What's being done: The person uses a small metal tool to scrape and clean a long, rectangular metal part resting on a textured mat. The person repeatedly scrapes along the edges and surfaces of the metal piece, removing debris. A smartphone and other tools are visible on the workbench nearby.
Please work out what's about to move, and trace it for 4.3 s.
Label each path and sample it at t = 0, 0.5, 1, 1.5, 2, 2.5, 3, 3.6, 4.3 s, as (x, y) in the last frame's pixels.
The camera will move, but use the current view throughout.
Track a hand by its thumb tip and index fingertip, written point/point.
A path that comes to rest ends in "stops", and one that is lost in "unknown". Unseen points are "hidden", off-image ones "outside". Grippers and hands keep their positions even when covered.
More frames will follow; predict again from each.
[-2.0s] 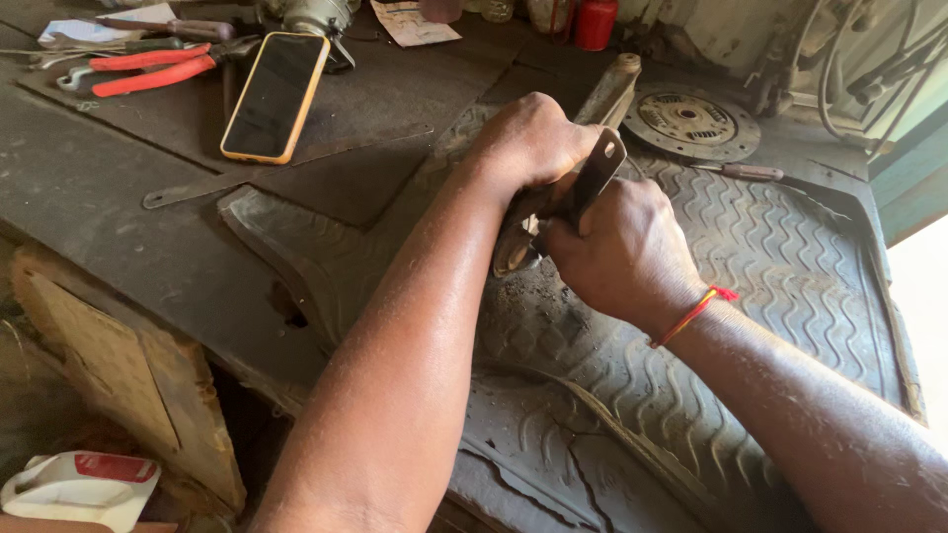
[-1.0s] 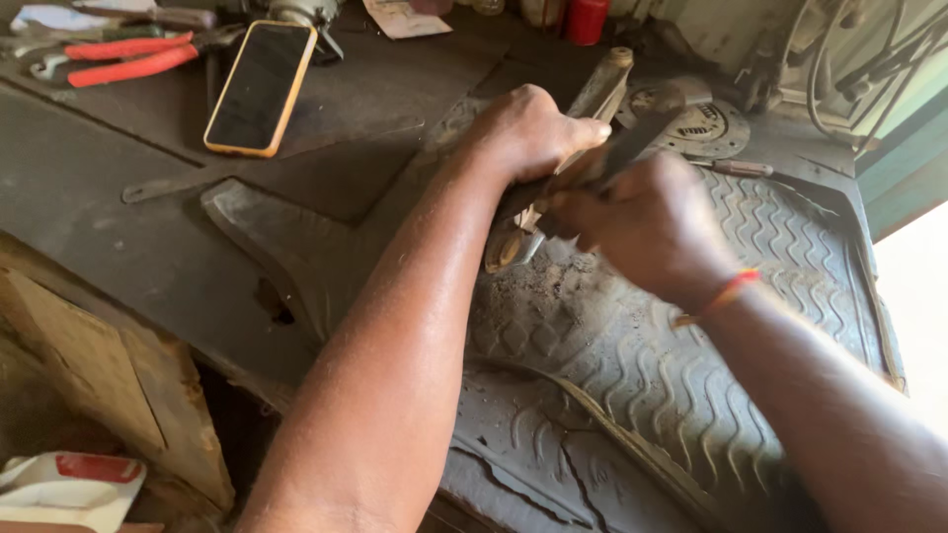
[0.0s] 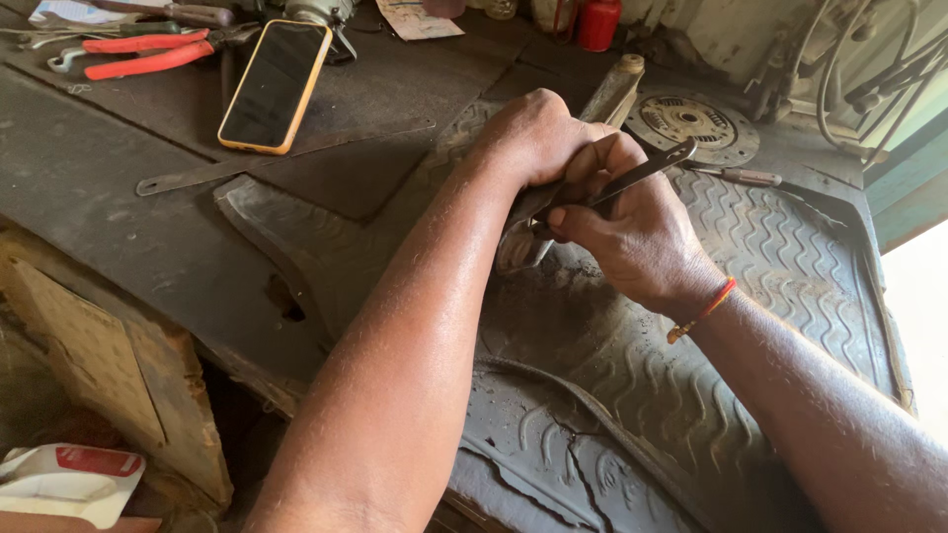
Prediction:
long metal suspension arm: (560, 181) (564, 183) (559, 185) (565, 184) (575, 182) (572, 183) (584, 215) (584, 245) (581, 238)
flat dark metal scraper blade: (625, 181) (630, 176) (623, 169) (763, 150) (713, 175) (715, 171) (768, 142) (761, 150) (740, 154)
left hand: (616, 132)/(565, 155) (617, 133)/(570, 152) (614, 130)/(566, 153) (610, 136)/(554, 161) (615, 125)/(573, 163) (616, 159)/(552, 176) (588, 203)/(573, 192) (648, 181)/(598, 191) (632, 194)/(590, 180)
right hand: (554, 215)/(569, 174) (560, 206)/(580, 177) (566, 210)/(568, 189) (706, 152)/(722, 137) (647, 195)/(656, 181) (657, 189)/(656, 178) (701, 158)/(705, 149) (694, 175)/(697, 170) (672, 188)/(669, 191)

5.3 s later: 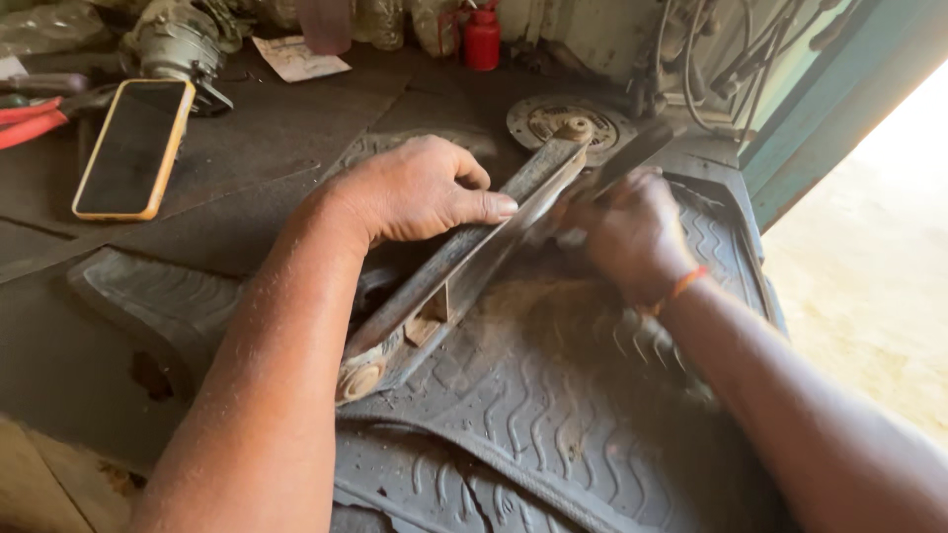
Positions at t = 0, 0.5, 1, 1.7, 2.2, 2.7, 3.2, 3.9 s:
flat dark metal scraper blade: (619, 163) (610, 163) (597, 170) (574, 177) (640, 184) (630, 149) (558, 215) (529, 226)
left hand: (511, 215)/(485, 197) (513, 213)/(486, 190) (512, 206)/(487, 190) (505, 200)/(482, 188) (492, 200)/(480, 178) (476, 199)/(482, 185) (483, 196)/(481, 186) (494, 204)/(480, 189)
right hand: (557, 210)/(555, 202) (548, 209)/(549, 214) (535, 220)/(536, 219) (523, 223)/(523, 223) (617, 196)/(600, 141) (642, 160)/(624, 124) (562, 222)/(560, 202) (540, 233)/(526, 217)

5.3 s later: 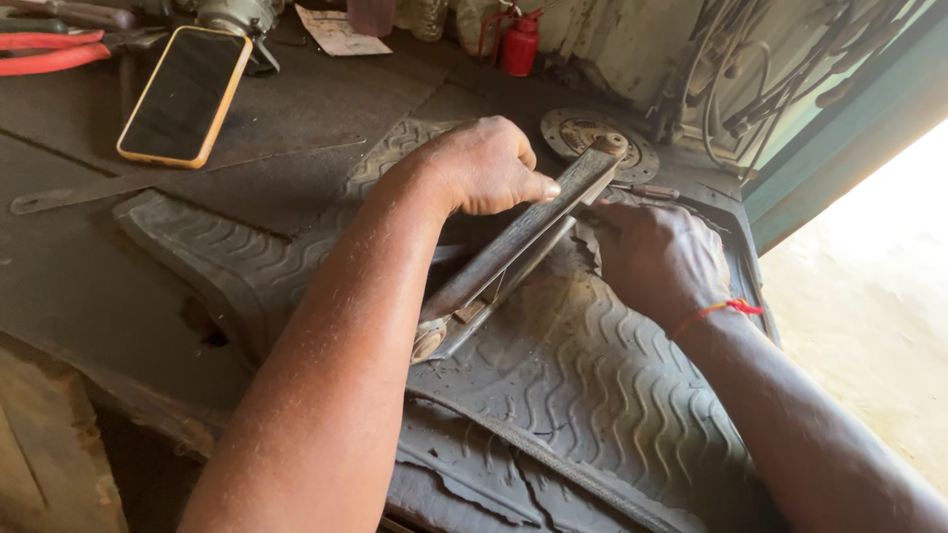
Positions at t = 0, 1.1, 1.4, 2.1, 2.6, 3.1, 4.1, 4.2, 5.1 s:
flat dark metal scraper blade: (590, 216) (595, 210) (590, 203) (587, 209) (568, 223) (580, 218) (587, 212) (561, 237) (583, 210)
left hand: (550, 194)/(523, 187) (553, 201)/(526, 192) (564, 216)/(531, 210) (550, 208)/(535, 208) (550, 208)/(532, 208) (551, 207)/(536, 200) (547, 205)/(527, 197) (546, 203)/(526, 196) (539, 208)/(522, 194)
right hand: (595, 230)/(575, 222) (597, 223)/(585, 207) (596, 212)/(589, 194) (584, 222)/(573, 209) (570, 242)/(559, 228) (582, 236)/(570, 215) (593, 228)/(585, 213) (581, 241)/(570, 227) (584, 220)/(575, 206)

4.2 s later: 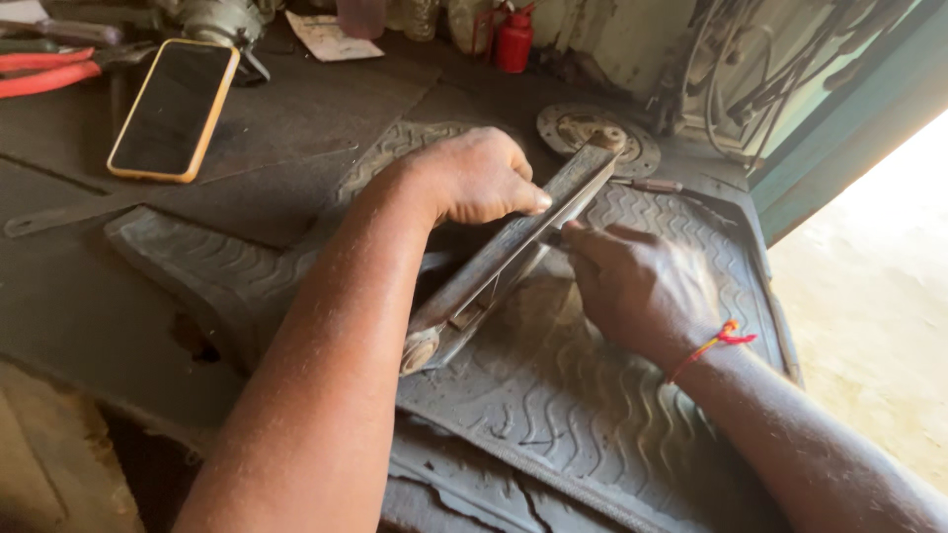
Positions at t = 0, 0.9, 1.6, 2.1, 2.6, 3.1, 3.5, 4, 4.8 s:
flat dark metal scraper blade: (557, 240) (578, 211) (550, 232) (614, 181) (608, 184) (573, 217) (620, 187) (615, 198) (608, 190)
left hand: (541, 205)/(521, 198) (534, 211)/(517, 197) (535, 207)/(519, 192) (538, 211)/(522, 195) (538, 212)/(523, 199) (542, 213)/(525, 206) (537, 213)/(521, 198) (537, 224)/(521, 209) (544, 216)/(526, 196)
right hand: (578, 243)/(566, 229) (579, 222)/(571, 208) (565, 253)/(546, 229) (633, 194)/(613, 179) (629, 193)/(612, 178) (602, 205)/(588, 200) (626, 205)/(625, 172) (630, 207)/(621, 187) (617, 204)/(597, 192)

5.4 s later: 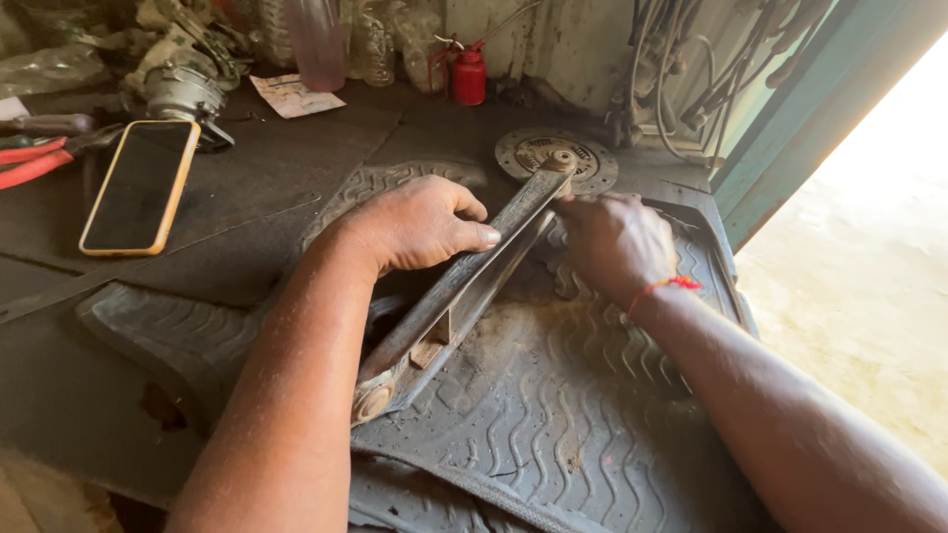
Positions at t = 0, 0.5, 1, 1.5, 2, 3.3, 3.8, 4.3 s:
flat dark metal scraper blade: (560, 207) (564, 200) (550, 215) (537, 234) (558, 208) (543, 225) (528, 231) (519, 249)
right hand: (568, 221)/(549, 207) (578, 213)/(554, 196) (558, 232)/(535, 218) (550, 239)/(526, 221) (571, 219)/(548, 204) (552, 233)/(537, 224) (553, 247)/(531, 238) (549, 255)/(537, 253)

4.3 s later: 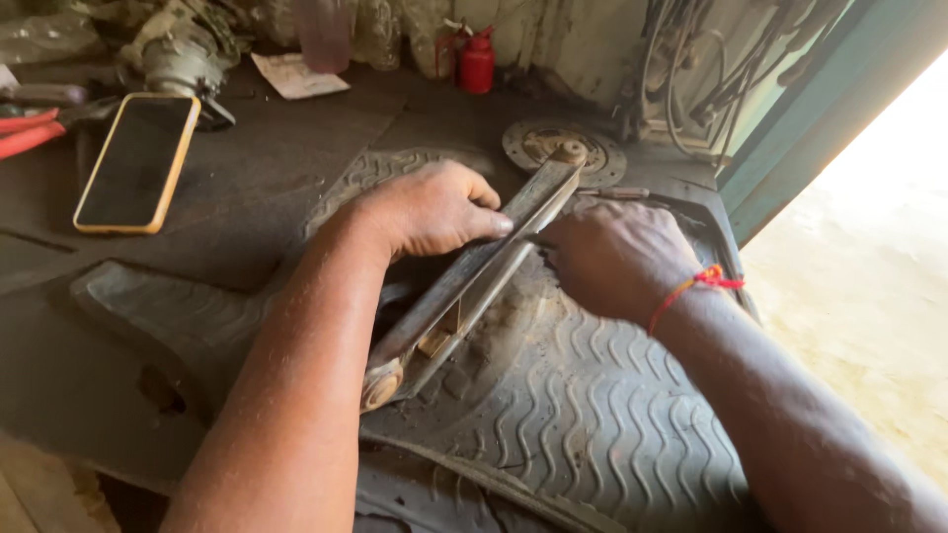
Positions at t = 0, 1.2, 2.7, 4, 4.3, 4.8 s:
flat dark metal scraper blade: (536, 240) (559, 217) (578, 201) (563, 205) (560, 211) (547, 215)
right hand: (567, 248)/(554, 245) (597, 226)/(584, 227) (611, 210)/(586, 205) (599, 203)/(577, 200) (589, 208)/(577, 204) (585, 221)/(571, 214)

